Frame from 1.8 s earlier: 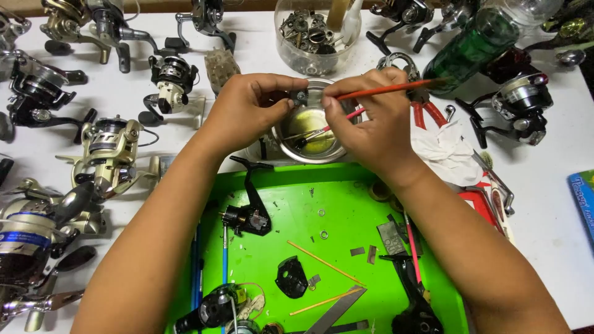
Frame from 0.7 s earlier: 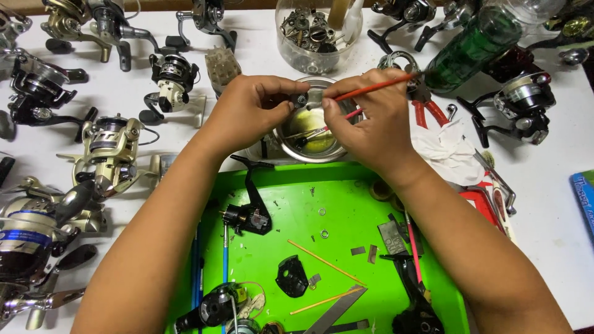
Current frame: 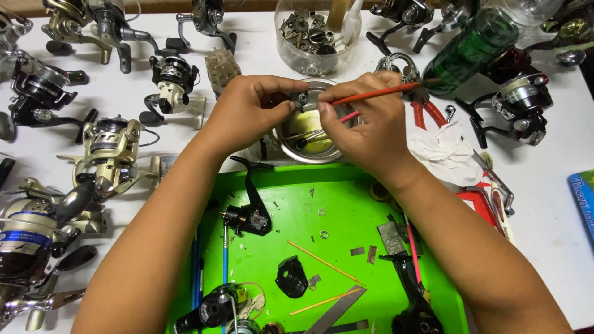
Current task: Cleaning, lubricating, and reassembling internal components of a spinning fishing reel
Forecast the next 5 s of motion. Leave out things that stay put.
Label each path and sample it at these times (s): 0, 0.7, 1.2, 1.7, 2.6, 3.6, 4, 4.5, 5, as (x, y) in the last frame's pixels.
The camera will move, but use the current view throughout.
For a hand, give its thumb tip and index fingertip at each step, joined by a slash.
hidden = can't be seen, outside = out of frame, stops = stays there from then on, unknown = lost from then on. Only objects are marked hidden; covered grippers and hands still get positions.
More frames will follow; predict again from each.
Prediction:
orange-handled paintbrush: (371, 94) (382, 85) (384, 88) (379, 100) (384, 92) (353, 78) (349, 85) (372, 95) (384, 92)
left hand: (289, 107)/(305, 87) (295, 113)/(306, 88) (296, 112)/(304, 84) (294, 112)/(301, 87) (293, 109)/(302, 77) (292, 106)/(300, 71) (291, 106)/(301, 66) stops
right hand: (318, 102)/(319, 98) (330, 91)/(331, 89) (331, 92)/(331, 90) (323, 91)/(324, 89) (327, 92)/(328, 89) (330, 103)/(328, 88) (330, 103)/(329, 91) (322, 92)/(325, 92) (330, 86)/(335, 86)

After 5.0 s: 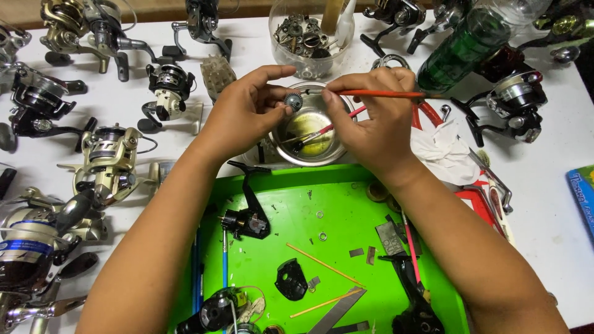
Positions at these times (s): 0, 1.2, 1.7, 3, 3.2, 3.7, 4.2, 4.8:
orange-handled paintbrush: (376, 94) (337, 89) (342, 86) (328, 108) (345, 92) (372, 74) (362, 82) (361, 82)
small metal pinion gear: (293, 102) (292, 99) (292, 99) (297, 104) (300, 99) (305, 98) (300, 99) (296, 103)
left hand: (287, 111)/(294, 71) (284, 108)/(295, 77) (282, 108)/(294, 79) (291, 108)/(302, 84) (295, 108)/(305, 81) (302, 113)/(305, 85) (297, 113)/(301, 83) (295, 117)/(299, 76)
right hand: (323, 89)/(327, 89) (325, 112)/(327, 108) (322, 111)/(322, 105) (304, 112)/(302, 107) (309, 104)/(307, 95) (322, 98)/(317, 87) (324, 98)/(320, 91) (328, 96)/(327, 90)

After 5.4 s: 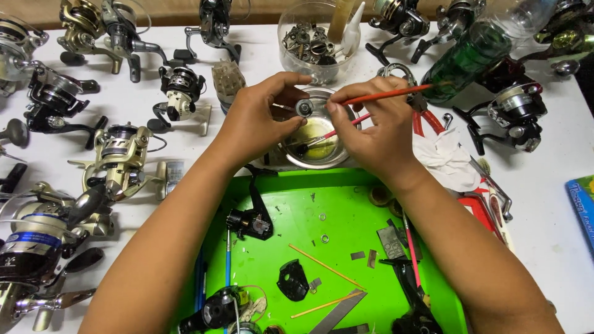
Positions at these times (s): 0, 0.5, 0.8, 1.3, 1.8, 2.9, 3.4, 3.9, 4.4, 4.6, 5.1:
orange-handled paintbrush: (382, 96) (393, 94) (397, 94) (392, 93) (389, 89) (392, 89) (391, 88) (389, 87) (406, 87) (388, 101) (378, 108)
left hand: (302, 121)/(309, 78) (301, 121)/(307, 95) (301, 121)/(307, 97) (308, 124)/(304, 107) (309, 124)/(305, 109) (311, 123)/(302, 108) (312, 124)/(302, 109) (313, 126)/(309, 107) (312, 123)/(307, 103) (311, 123)/(305, 103) (310, 122)/(300, 104)
right hand: (328, 102)/(333, 101) (337, 96)/(341, 95) (339, 96)/(341, 95) (335, 100)/(337, 99) (333, 99)/(336, 102) (336, 99)/(339, 102) (335, 100)/(339, 103) (335, 100)/(339, 104) (349, 91)/(355, 83) (337, 103)/(340, 95) (327, 109)/(334, 106)

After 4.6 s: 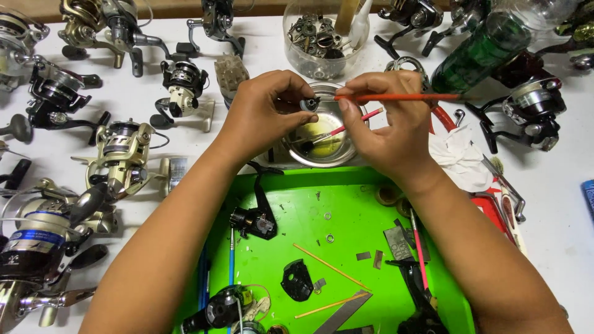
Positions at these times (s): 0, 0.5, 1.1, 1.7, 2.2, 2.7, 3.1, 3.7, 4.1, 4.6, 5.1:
orange-handled paintbrush: (399, 96) (388, 105) (388, 102) (388, 102) (374, 79) (379, 81) (392, 103) (386, 100) (386, 100) (389, 99) (401, 97)
right hand: (345, 99)/(348, 90) (334, 105)/(342, 102) (334, 99)/(338, 101) (333, 101)/(339, 103) (335, 99)/(340, 94) (339, 94)/(346, 89) (332, 101)/(339, 99) (329, 103)/(337, 103) (332, 102)/(340, 102) (332, 100)/(341, 101) (344, 98)/(350, 101)

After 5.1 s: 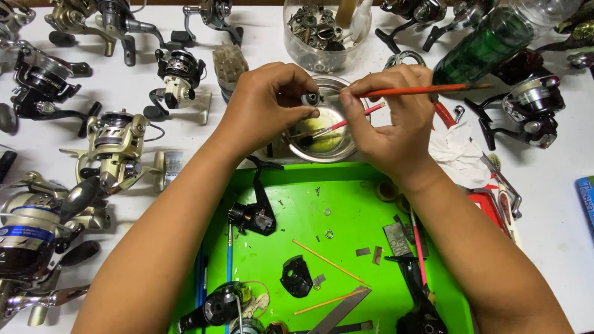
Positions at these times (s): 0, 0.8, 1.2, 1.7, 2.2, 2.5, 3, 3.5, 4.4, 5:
orange-handled paintbrush: (407, 91) (389, 98) (394, 91) (404, 91) (396, 94) (390, 97) (339, 99) (347, 93) (392, 91) (392, 91)
left hand: (318, 115)/(314, 94) (312, 114)/(313, 95) (318, 115)/(314, 95) (319, 115)/(308, 97) (318, 114)/(308, 97) (316, 116)/(308, 97) (311, 110)/(302, 96) (311, 107)/(300, 94) (314, 113)/(305, 96) (315, 113)/(305, 96)
right hand: (348, 91)/(354, 94) (332, 102)/(340, 101) (338, 95)/(346, 96) (344, 93)/(352, 95) (338, 95)/(348, 97) (330, 102)/(340, 101) (317, 121)/(321, 114) (317, 118)/(321, 115) (336, 92)/(345, 95) (337, 92)/(343, 93)

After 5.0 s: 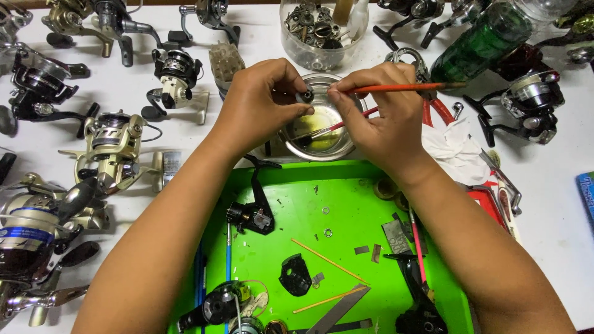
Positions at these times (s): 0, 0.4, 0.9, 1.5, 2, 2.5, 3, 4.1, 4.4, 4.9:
left hand: (312, 111)/(302, 94) (312, 111)/(302, 95) (315, 110)/(312, 86) (312, 109)/(303, 92) (312, 110)/(299, 95) (314, 111)/(309, 91) stops

